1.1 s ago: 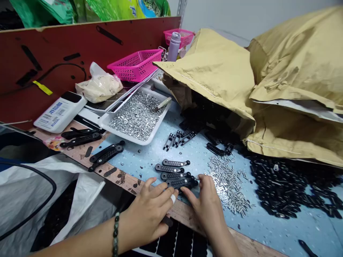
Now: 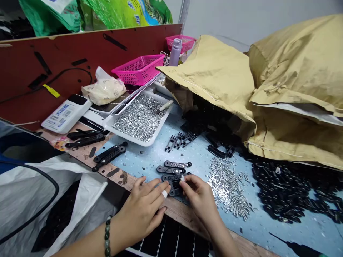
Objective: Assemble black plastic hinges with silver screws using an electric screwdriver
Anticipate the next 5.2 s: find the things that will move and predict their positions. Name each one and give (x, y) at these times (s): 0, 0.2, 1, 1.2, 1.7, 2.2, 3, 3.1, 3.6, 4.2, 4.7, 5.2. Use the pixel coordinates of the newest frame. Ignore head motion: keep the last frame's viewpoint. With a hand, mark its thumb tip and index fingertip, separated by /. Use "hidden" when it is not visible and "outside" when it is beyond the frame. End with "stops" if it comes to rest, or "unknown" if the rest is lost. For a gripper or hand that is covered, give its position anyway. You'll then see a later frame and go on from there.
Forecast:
black plastic hinge: (177, 192) (177, 192) (192, 188) (195, 188) (185, 191) stops
black adhesive strip: hidden hidden hidden hidden hidden hidden hidden hidden (210, 200) (178, 179) hidden hidden
left hand: (168, 204)/(175, 189) (167, 206)/(174, 190) (169, 201)/(178, 187) (179, 209)/(189, 195) (184, 238)/(202, 228) (200, 245)/(214, 242) outside outside (169, 176)/(178, 165) (154, 194)/(169, 185) (163, 193)/(175, 181) (149, 179)/(165, 168)
right hand: (181, 180)/(180, 183) (180, 180)/(181, 183) (193, 197)/(196, 180) (193, 207)/(195, 188) (230, 256)/(233, 242) (210, 252)/(210, 244) outside outside/(240, 250) (216, 204)/(215, 209) (181, 174)/(184, 185) (179, 174)/(184, 184) (178, 175)/(179, 182)

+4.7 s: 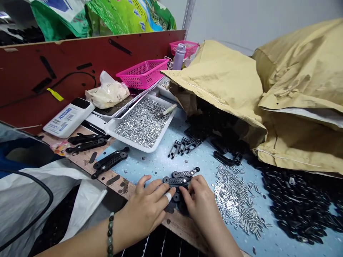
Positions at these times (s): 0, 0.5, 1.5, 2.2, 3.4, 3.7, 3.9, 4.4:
left hand: (167, 205)/(180, 191) (151, 190)/(169, 177) (161, 199)/(170, 185) (164, 198)/(173, 184) (172, 189)/(182, 177) (173, 190)/(184, 176) (176, 189)/(186, 176) (178, 200)/(188, 166)
right hand: (184, 184)/(190, 195) (184, 186)/(184, 194) (181, 177)/(184, 184) (181, 177)/(184, 183) (187, 167)/(190, 164) (187, 168)/(189, 166) (189, 169)/(192, 164) (183, 201)/(187, 180)

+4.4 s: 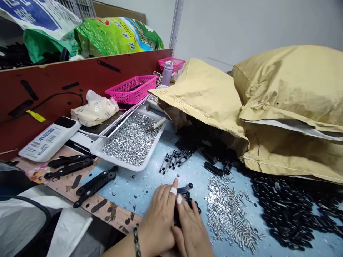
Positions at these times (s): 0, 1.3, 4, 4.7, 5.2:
left hand: (171, 220)/(179, 183) (2, 244)/outside unknown
right hand: (176, 222)/(179, 198) (121, 206)/(114, 193) unknown

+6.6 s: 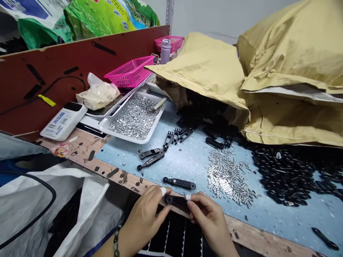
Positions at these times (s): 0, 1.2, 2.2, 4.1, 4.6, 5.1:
black plastic hinge: (178, 201) (181, 199) (178, 188) stops
left hand: (167, 202)/(172, 191) (167, 201)/(178, 199) (215, 241)/(217, 242) unknown
right hand: (188, 199)/(186, 203) (220, 240)/(214, 228) (249, 254)/outside unknown

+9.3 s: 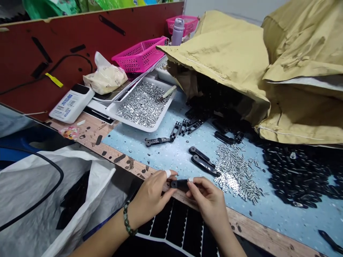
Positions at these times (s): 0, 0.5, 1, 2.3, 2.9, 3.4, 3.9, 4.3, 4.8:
black plastic hinge: (181, 184) (181, 184) (189, 181) (194, 173) (193, 172) stops
black plastic hinge: (158, 141) (158, 141) (158, 141) (157, 158) (164, 170) (171, 182) (168, 182) (169, 182) (175, 180)
left hand: (174, 187)/(177, 176) (173, 186)/(177, 180) (173, 186)/(182, 184) (151, 163)/(153, 158) unknown
right hand: (189, 182)/(187, 185) (189, 180)/(188, 183) (190, 183)/(194, 177) (189, 190)/(186, 176) unknown

